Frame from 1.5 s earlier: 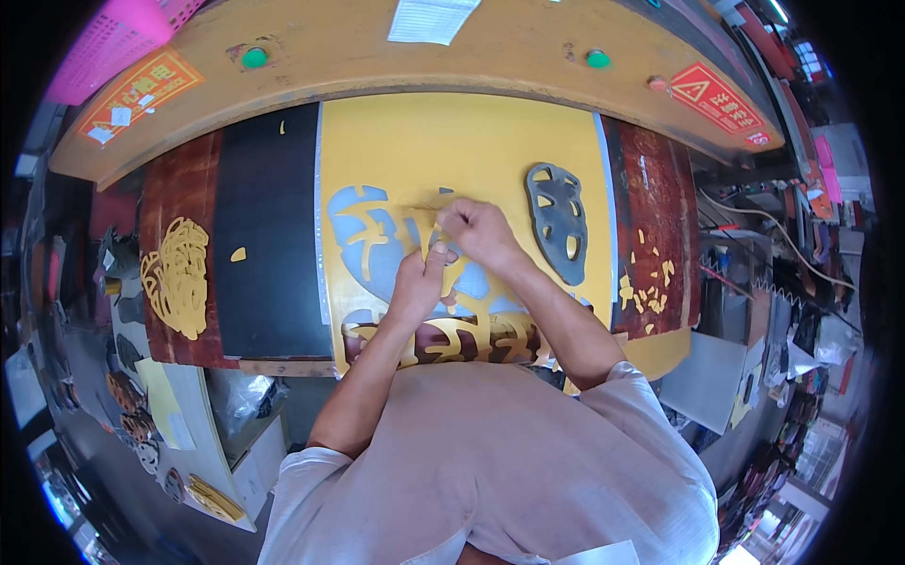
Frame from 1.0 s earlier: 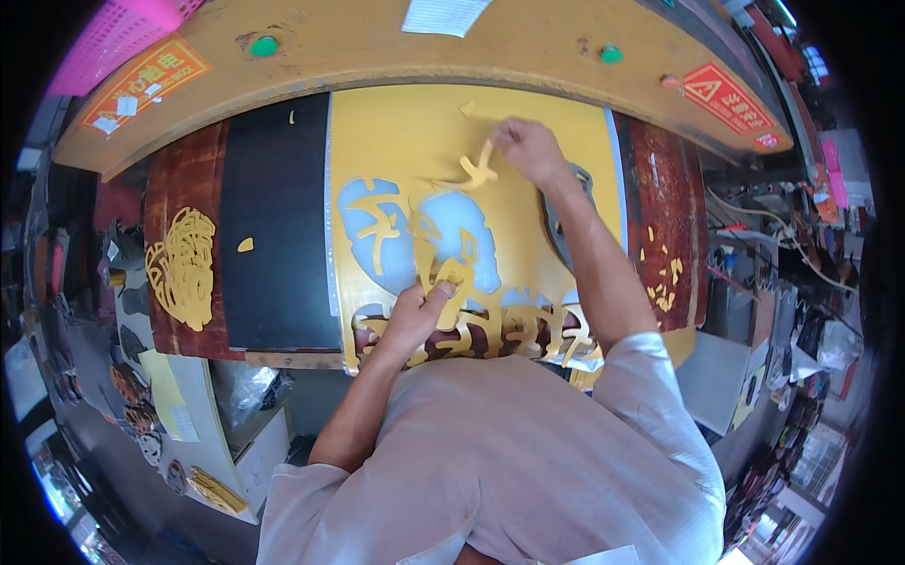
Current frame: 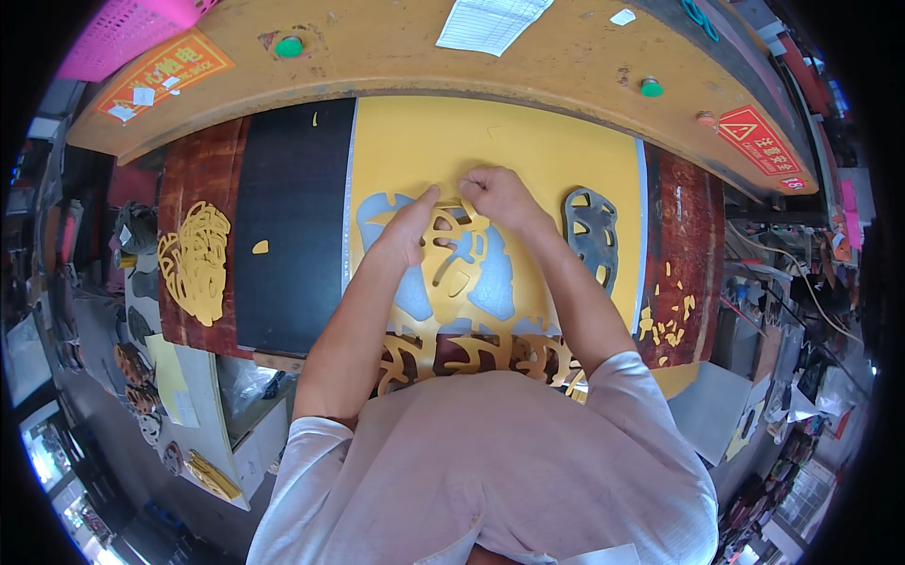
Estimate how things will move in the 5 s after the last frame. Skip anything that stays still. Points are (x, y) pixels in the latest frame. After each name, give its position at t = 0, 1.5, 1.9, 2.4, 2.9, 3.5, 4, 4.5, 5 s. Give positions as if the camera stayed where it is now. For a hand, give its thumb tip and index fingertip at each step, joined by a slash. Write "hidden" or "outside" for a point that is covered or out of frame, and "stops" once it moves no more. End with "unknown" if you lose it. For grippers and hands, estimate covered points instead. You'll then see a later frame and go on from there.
yellow cut-out shoe upper: (452, 254) (465, 271) (478, 267) (514, 296) (440, 286) (379, 331) (247, 266) (371, 291) (400, 298)
left hand: (438, 184)/(451, 206) (463, 213)/(462, 231) (465, 212)/(466, 228) (522, 304)/(514, 303) (422, 291)/(451, 280) (364, 265)/(379, 279) (191, 216)/(210, 222) (340, 265)/(346, 262) (383, 284)/(395, 290)
right hand: (464, 186)/(463, 192) (430, 204)/(406, 163) (443, 202)/(409, 159) (444, 194)/(406, 150) (459, 238)/(458, 211) (531, 308)/(527, 291) (448, 315)/(443, 293) (368, 296)/(370, 271) (402, 295)/(400, 283)

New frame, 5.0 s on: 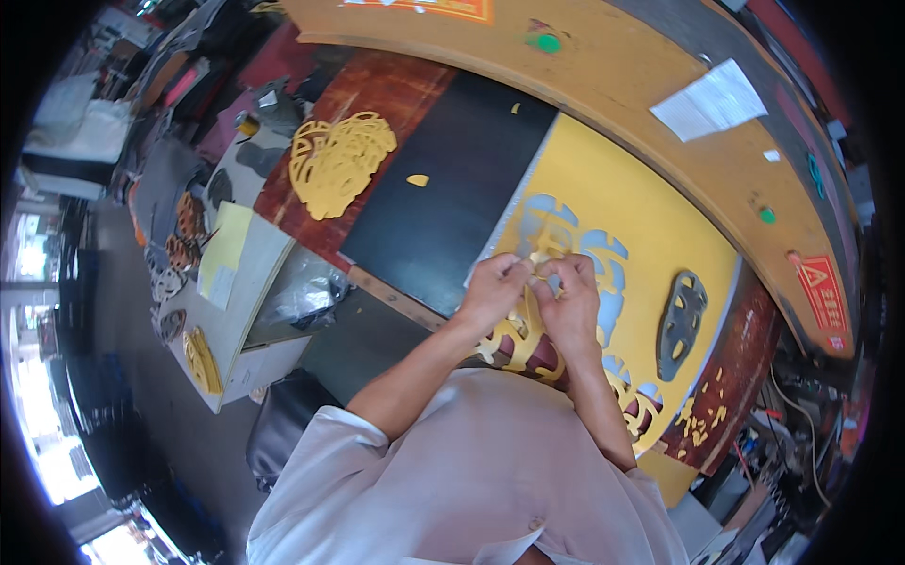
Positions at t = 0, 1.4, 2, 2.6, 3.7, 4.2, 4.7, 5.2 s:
dark metal cutting die: (680, 323) (676, 321) (633, 304) (663, 228) (663, 228) (641, 250) (691, 330) (703, 322)
large yellow sheet: (608, 268) (608, 268) (615, 270) (634, 234) (631, 215) (600, 266) stops
yellow cut-out shoe upper: hidden hidden hidden hidden hidden hidden (661, 331) (658, 283)
red-brown sliding table with cutting mats: (452, 191) (452, 191) (458, 182) (503, 131) (496, 118) (475, 176) stops
left hand: (527, 264)/(529, 276) (494, 280)/(504, 269) (471, 290)/(479, 281) (519, 208)/(518, 198) (532, 177)/(526, 177) (642, 318)/(639, 316) (614, 370)/(607, 362) (612, 367)/(605, 361)
right hand: (539, 281)/(546, 270) (669, 361)/(692, 346) (623, 327)/(646, 306) (715, 316)/(712, 314) (677, 278)/(677, 283) (634, 280)/(662, 249) (703, 342)/(701, 307) (688, 345)/(709, 322)

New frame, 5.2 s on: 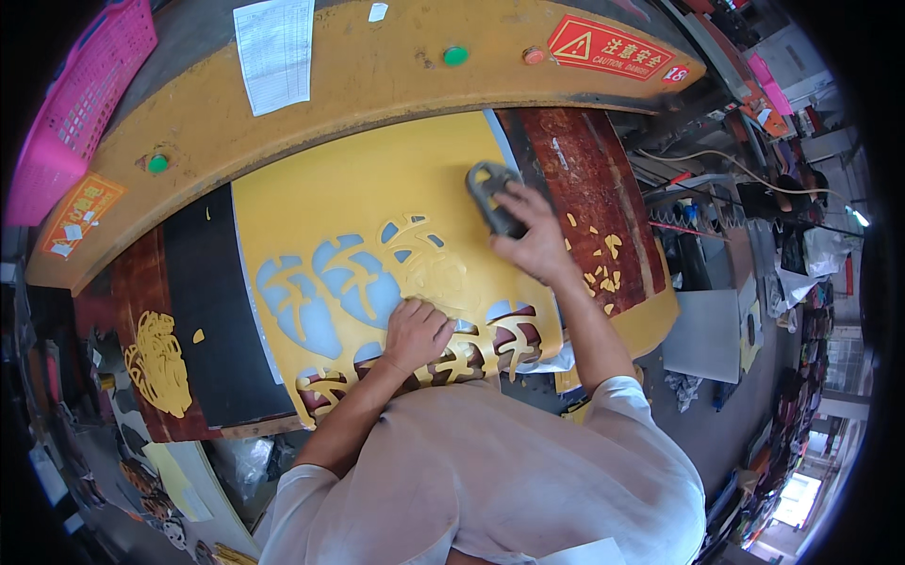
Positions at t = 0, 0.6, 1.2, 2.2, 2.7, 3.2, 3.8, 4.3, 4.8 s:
dark metal cutting die: (499, 202) (464, 139) hidden (454, 142) (526, 150) (603, 245) (576, 202) (576, 213) (576, 213)
large yellow sheet: (386, 247) (375, 194) (370, 185) (384, 210) (386, 226) stops
yellow cut-out shoe upper: hidden hidden hidden hidden (529, 187) (500, 204) (500, 204) (498, 195) (336, 239)
red-brown sliding table with cutting mats: (219, 311) (207, 252) (203, 229) (206, 265) (213, 292) stops
left hand: (451, 322)/(439, 324) (405, 207)/(399, 208) (378, 180)/(368, 181) (447, 212)/(440, 212) (468, 269)/(460, 271) (464, 262)/(456, 265) (498, 265)/(497, 221) (496, 236)/(493, 231) (310, 277)/(318, 270)
right hand: (495, 240)/(498, 200) (505, 154)/(511, 139) (458, 157)/(461, 129) (446, 187)/(455, 147) (532, 169)/(528, 142) (635, 247)/(600, 227) (561, 228)/(574, 200) (531, 219)/(528, 212) (524, 230)/(524, 224)

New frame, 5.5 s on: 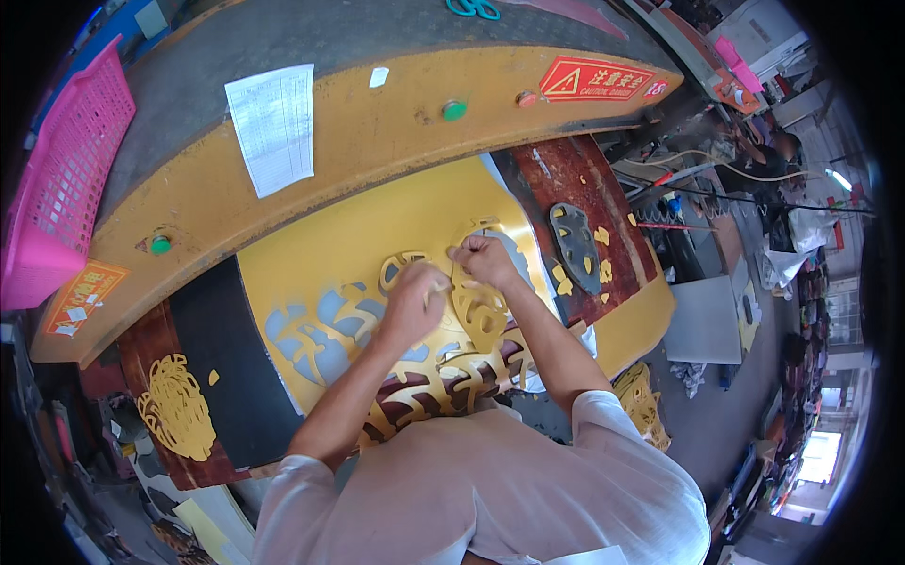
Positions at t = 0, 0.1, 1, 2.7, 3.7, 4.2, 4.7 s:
yellow cut-out shoe upper: (407, 274) (407, 274) (407, 274) (407, 274) (438, 307) (487, 320) (452, 299)
yellow cut-out shoe upper: (479, 309) (482, 310) (464, 274) (484, 300) (482, 252) stops
left hand: (435, 290)/(444, 279) (433, 244)/(434, 225) (429, 246)/(424, 225) (443, 225)/(444, 209) (422, 274)/(407, 257) (487, 328)/(482, 335) (423, 279)/(442, 275)
right hand: (447, 252)/(458, 262) (450, 252)/(461, 258) (452, 240)/(449, 255) (451, 226)/(474, 244) (462, 310)/(457, 307) (474, 290)/(460, 294) (469, 329)/(464, 302)

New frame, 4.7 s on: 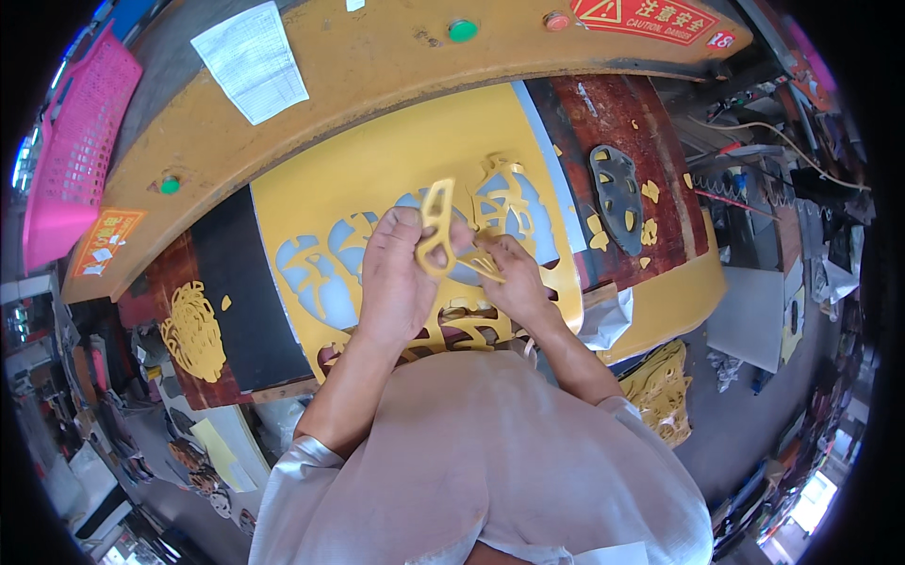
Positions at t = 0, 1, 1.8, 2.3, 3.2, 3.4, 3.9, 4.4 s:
yellow cut-out shoe upper: (445, 237) (448, 247) (441, 232) (433, 230) (420, 240) (426, 246) (428, 249) (436, 252)
yellow cut-out shoe upper: (506, 191) (543, 213) (525, 217) (526, 212) (532, 201) stops
left hand: (402, 212)/(430, 208) (462, 255)/(470, 254) (455, 249)/(458, 268) (463, 267)/(480, 273) (441, 263)/(450, 257) (451, 281)/(453, 266) (442, 280)/(445, 268) (459, 273)/(460, 267)
right hand: (480, 273)/(478, 242) (593, 217)/(594, 210) (489, 219)/(502, 241) (500, 212)/(510, 232) (476, 260)/(468, 244) (479, 269)/(465, 251) (475, 189)/(472, 193) (510, 182)/(506, 169)

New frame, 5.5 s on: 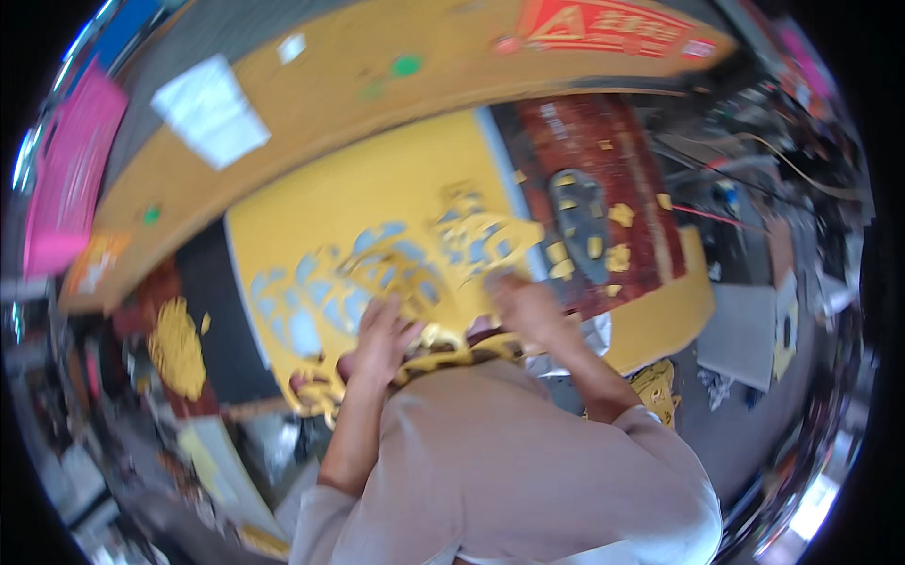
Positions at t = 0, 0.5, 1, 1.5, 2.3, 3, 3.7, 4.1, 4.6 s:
large yellow sheet: (379, 240) (379, 240) (364, 245) (369, 244) (388, 255) (390, 258) (383, 249) stops
yellow cut-out shoe upper: (396, 275) (416, 279) (416, 248) (444, 242) (436, 340) (416, 317) (411, 288) (405, 265) (417, 276)
left hand: (393, 297)/(398, 291) (437, 291)/(442, 303) (442, 257)/(444, 253) (445, 319)/(438, 303) (431, 320)/(425, 329) (412, 319)/(409, 333) (475, 300)/(462, 296) (441, 294)/(435, 279) (452, 315)/(451, 298)
right hand: (500, 305)/(492, 290) (450, 300)/(446, 262) (440, 347)/(428, 337) (460, 307)/(462, 303) (502, 327)/(525, 347) (518, 313)/(542, 326) (424, 288)/(410, 280) (486, 257)/(478, 254) outside

